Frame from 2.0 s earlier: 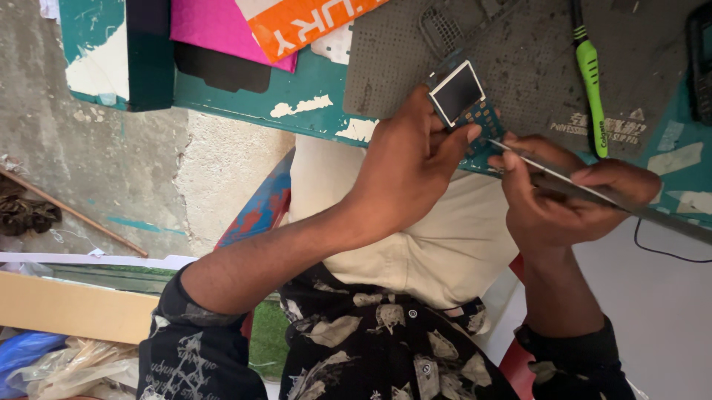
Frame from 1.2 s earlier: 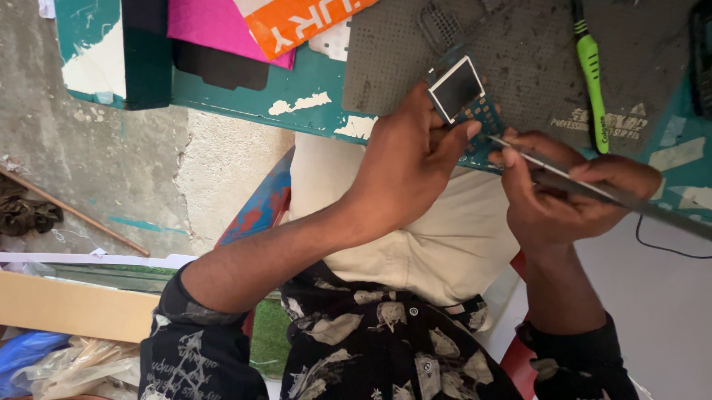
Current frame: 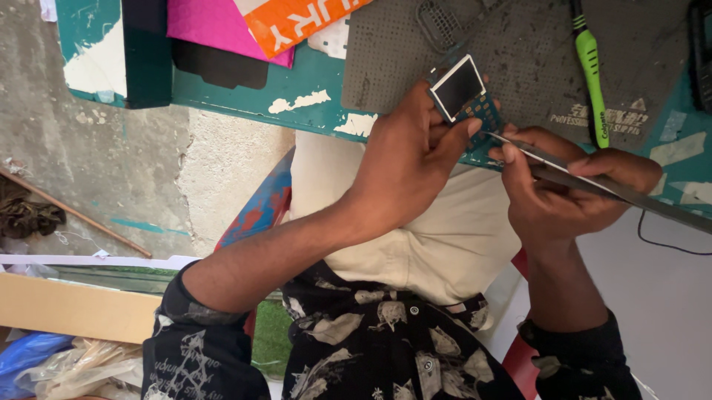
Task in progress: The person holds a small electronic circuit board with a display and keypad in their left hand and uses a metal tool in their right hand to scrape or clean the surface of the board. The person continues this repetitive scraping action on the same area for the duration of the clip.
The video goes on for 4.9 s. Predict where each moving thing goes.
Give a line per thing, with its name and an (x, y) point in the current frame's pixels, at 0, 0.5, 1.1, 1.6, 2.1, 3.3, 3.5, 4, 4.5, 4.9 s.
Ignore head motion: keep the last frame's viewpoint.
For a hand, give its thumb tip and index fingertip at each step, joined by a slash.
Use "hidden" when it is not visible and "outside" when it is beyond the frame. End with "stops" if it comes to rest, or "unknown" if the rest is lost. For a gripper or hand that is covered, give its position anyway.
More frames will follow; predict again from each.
left hand: (475, 126)/(470, 86) (470, 127)/(468, 89) (475, 125)/(474, 82) (472, 124)/(469, 82) (467, 128)/(465, 90) (475, 123)/(467, 86) (464, 135)/(450, 111) (469, 126)/(461, 93) stops

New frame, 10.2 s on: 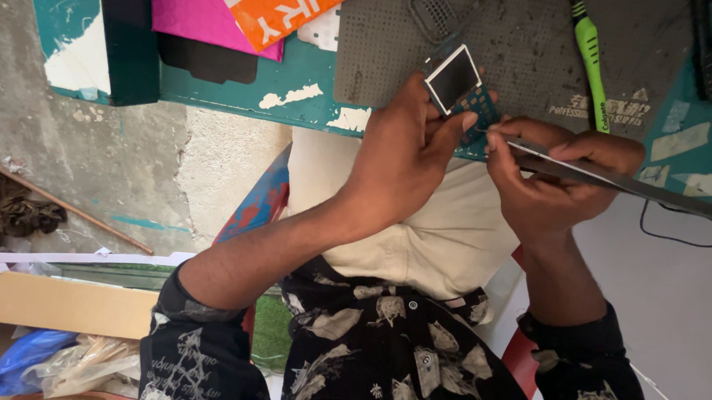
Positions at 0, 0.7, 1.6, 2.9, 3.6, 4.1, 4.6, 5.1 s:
phone circuit board with display: (462, 94) (463, 93) (461, 93) (462, 95) (449, 93) (429, 79) (425, 74) (426, 70)
long metal tweezers: (599, 174) (601, 174) (599, 174) (599, 167) (573, 158) (530, 132) (522, 126) (534, 97)
left hand: (467, 118)/(462, 84) (466, 119)/(462, 83) (466, 118)/(459, 81) (468, 116)/(466, 79) (450, 118)/(434, 97) (440, 96)/(439, 75) (435, 90)/(433, 67) (436, 87)/(434, 67)
right hand: (496, 136)/(562, 147) (494, 136)/(561, 145) (494, 131)/(563, 145) (495, 130)/(563, 140) (479, 132)/(534, 131) (460, 115)/(507, 113) (457, 111)/(503, 110) (465, 104)/(491, 95)

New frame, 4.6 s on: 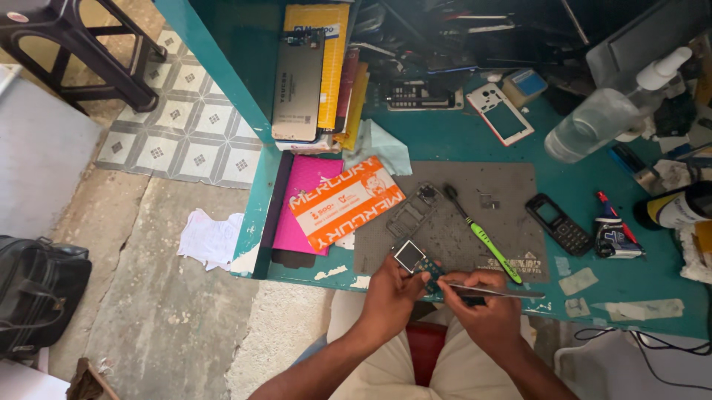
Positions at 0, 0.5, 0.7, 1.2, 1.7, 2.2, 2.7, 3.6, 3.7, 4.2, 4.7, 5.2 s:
phone circuit board with display: (417, 266) (417, 263) (417, 262) (416, 259) (416, 259) (419, 262) (420, 263) (424, 269) (428, 273) (430, 275) stops
long metal tweezers: (489, 291) (497, 273) (495, 268) (493, 271) (493, 275) (495, 277) (497, 279) (517, 293) (524, 298) (539, 313) (542, 315) (546, 311)
left hand: (426, 275)/(422, 261) (426, 273)/(423, 261) (425, 271)/(422, 259) (425, 268)/(420, 255) (425, 269)/(419, 255) (427, 271)/(422, 261) (428, 272)/(424, 255) (430, 277)/(426, 264) (431, 284)/(418, 274) (434, 287)/(428, 273) (436, 290)/(427, 277) (438, 292)/(429, 279)
right hand: (443, 286)/(470, 281) (452, 283)/(467, 275) (459, 279)/(473, 266) (454, 279)/(467, 267) (453, 283)/(468, 272) (457, 282)/(469, 271) (459, 283)/(471, 272) (465, 295)/(487, 284) (467, 300)/(493, 288) (469, 304)/(500, 295) (469, 305)/(502, 296) (472, 294)/(505, 290)

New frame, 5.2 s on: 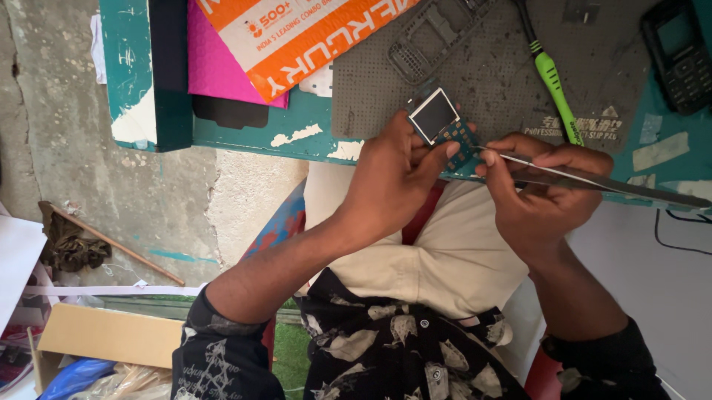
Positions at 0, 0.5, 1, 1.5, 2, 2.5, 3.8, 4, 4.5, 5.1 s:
left hand: (449, 149)/(438, 131) (453, 147)/(445, 127) (455, 144)/(449, 121) (453, 145)/(449, 121) (453, 146)/(448, 119) (455, 144)/(453, 114) stops

